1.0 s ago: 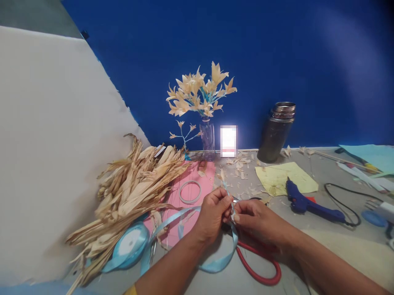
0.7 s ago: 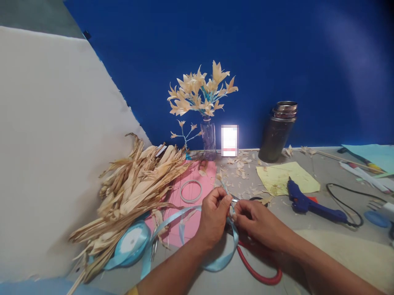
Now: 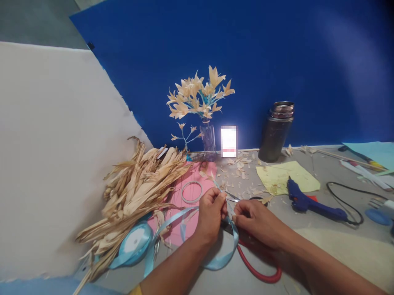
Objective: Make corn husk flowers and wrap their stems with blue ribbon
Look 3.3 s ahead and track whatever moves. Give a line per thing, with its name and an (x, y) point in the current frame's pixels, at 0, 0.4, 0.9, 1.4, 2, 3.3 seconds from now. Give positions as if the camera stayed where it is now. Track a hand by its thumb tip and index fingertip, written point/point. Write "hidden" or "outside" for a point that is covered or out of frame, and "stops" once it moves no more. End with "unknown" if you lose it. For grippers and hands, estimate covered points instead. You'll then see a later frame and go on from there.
corn husk flower with blue stem: (212, 177) (204, 173) (191, 167) (199, 169) (203, 171) (216, 161)
left hand: (227, 191)/(222, 201) (221, 187)/(217, 197) (206, 179)/(204, 184) (212, 183)/(211, 185) (217, 185)/(216, 187) (234, 198)/(229, 204)
right hand: (238, 220)/(238, 224) (236, 224)/(238, 227) (236, 213)/(243, 224) (247, 192)/(246, 196) (246, 191)/(241, 180) (232, 214)/(233, 219)

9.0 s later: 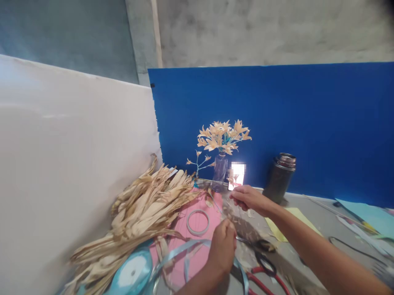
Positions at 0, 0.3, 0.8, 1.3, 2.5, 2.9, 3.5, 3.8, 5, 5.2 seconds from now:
corn husk flower on bare wire: (234, 178) (247, 200) (244, 206) (239, 198) (229, 196) (235, 201) (255, 208) (248, 223) (252, 222) (236, 205)
right hand: (228, 194)/(232, 202) (241, 216)/(239, 227) (251, 213)/(244, 222) (251, 216)/(251, 226) (229, 203)/(234, 206) (242, 208)/(241, 216) (258, 217)/(257, 226) (252, 226)/(250, 234) (250, 226)/(251, 235) (269, 221)/(267, 225)

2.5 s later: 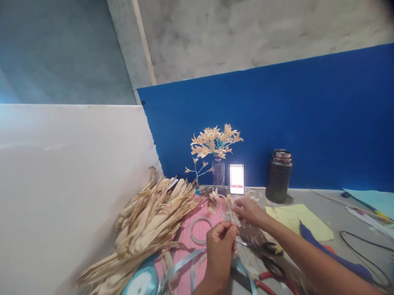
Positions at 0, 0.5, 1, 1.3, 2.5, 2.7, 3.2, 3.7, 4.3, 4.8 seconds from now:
blue hot glue gun: (320, 248) (320, 248) (320, 248) (320, 248) (320, 248) (320, 248) (320, 248) (325, 248) (326, 249) (329, 254)
corn husk flower on bare wire: (228, 202) (233, 206) (253, 212) (247, 227) (251, 227) (234, 210) (239, 209) (246, 201) (278, 194) (219, 183)
left hand: (238, 222)/(238, 231) (240, 225)/(240, 236) (242, 229)/(237, 224) (249, 236)/(249, 238) (246, 236)/(249, 244) (243, 233)/(243, 236) (232, 220)/(230, 221) (247, 217)/(247, 227) (276, 214)/(277, 218) (214, 208)/(209, 216)
right hand: (229, 208)/(235, 211) (239, 213)/(239, 221) (254, 221)/(255, 230) (251, 230)/(249, 240) (248, 231)/(251, 240) (269, 223)/(268, 228) (323, 215)/(326, 228) (340, 265)/(328, 249) (336, 260)/(329, 252) (319, 233)/(325, 240)

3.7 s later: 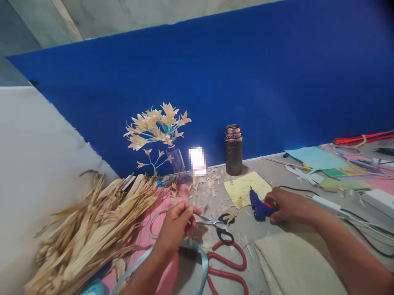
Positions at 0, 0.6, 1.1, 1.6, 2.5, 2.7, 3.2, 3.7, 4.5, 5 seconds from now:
black-handled scissors: (217, 225) (217, 225) (217, 225) (219, 227) (223, 231) (220, 229) (219, 238) (216, 238) stops
light blue ribbon trailing from spool: (203, 262) (203, 262) (203, 262) (203, 262) (182, 277) (172, 252) (179, 239) (177, 244) (181, 243) (180, 250)
corn husk flower on bare wire: (196, 188) (231, 171) (158, 180) hidden hidden hidden hidden hidden hidden hidden
left hand: (195, 205)/(198, 214) (230, 190)/(231, 193) (151, 211)/(149, 220) (152, 239)/(154, 245) (196, 285)/(192, 294) (184, 234)/(182, 238) (189, 212)/(186, 214) (190, 213)/(187, 220) (197, 219)/(193, 227) (200, 223)/(194, 228)
right hand: (274, 217)/(268, 207) (273, 213)/(269, 208) (261, 196)/(266, 200) (230, 233)/(233, 236) (224, 242)/(226, 245) (223, 242)/(226, 230) (224, 255)/(223, 247) (218, 242)/(221, 249) (216, 252)/(223, 251) (224, 244)/(220, 272)

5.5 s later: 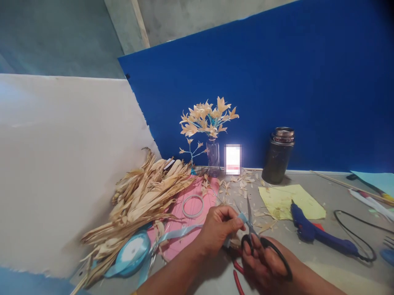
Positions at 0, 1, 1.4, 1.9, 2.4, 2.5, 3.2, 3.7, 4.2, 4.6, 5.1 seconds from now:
light blue ribbon trailing from spool: (241, 219) (219, 242) (219, 245) (218, 244) (221, 245) (224, 242) (221, 249) (190, 235) stops
short light blue ribbon strip: hidden hidden hidden hidden hidden hidden hidden (234, 274) (248, 254) outside hidden
left hand: (246, 220)/(237, 228) (237, 213)/(228, 220) (238, 218)/(229, 223) (236, 217)/(227, 221) (237, 212)/(230, 217) (232, 205)/(228, 212) (222, 198)/(215, 207) (256, 222)/(252, 232) (266, 232)/(261, 239) outside outside
right hand: (258, 245)/(247, 256) (259, 236)/(253, 260) (265, 236)/(251, 259) (262, 239)/(258, 267) (262, 232)/(269, 245) (252, 240)/(265, 247) (264, 239)/(264, 239) (261, 230)/(253, 215) (261, 223)/(266, 234) (249, 217)/(254, 226) (211, 209)/(215, 209)

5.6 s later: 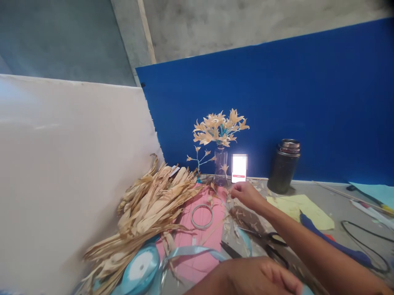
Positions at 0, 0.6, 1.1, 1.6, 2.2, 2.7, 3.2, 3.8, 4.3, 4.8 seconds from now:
blue hot glue gun: (320, 234) (320, 234) (316, 237) (316, 236) (316, 234) (353, 211) (342, 218) (345, 216) stops
yellow paper sheet: (302, 211) (302, 211) (302, 211) (304, 209) (306, 206) (301, 204) (311, 207) stops
short light blue ribbon strip: hidden (263, 224) (269, 219) (266, 220) (265, 201) (268, 194) (282, 205) stops
corn husk flower on bare wire: (225, 169) (245, 195) (249, 194) (247, 203) hidden hidden (296, 189) (300, 189) (301, 189) (298, 188)
right hand: (232, 192)/(233, 199) (279, 237)/(288, 250) (337, 249)/(324, 238) unknown

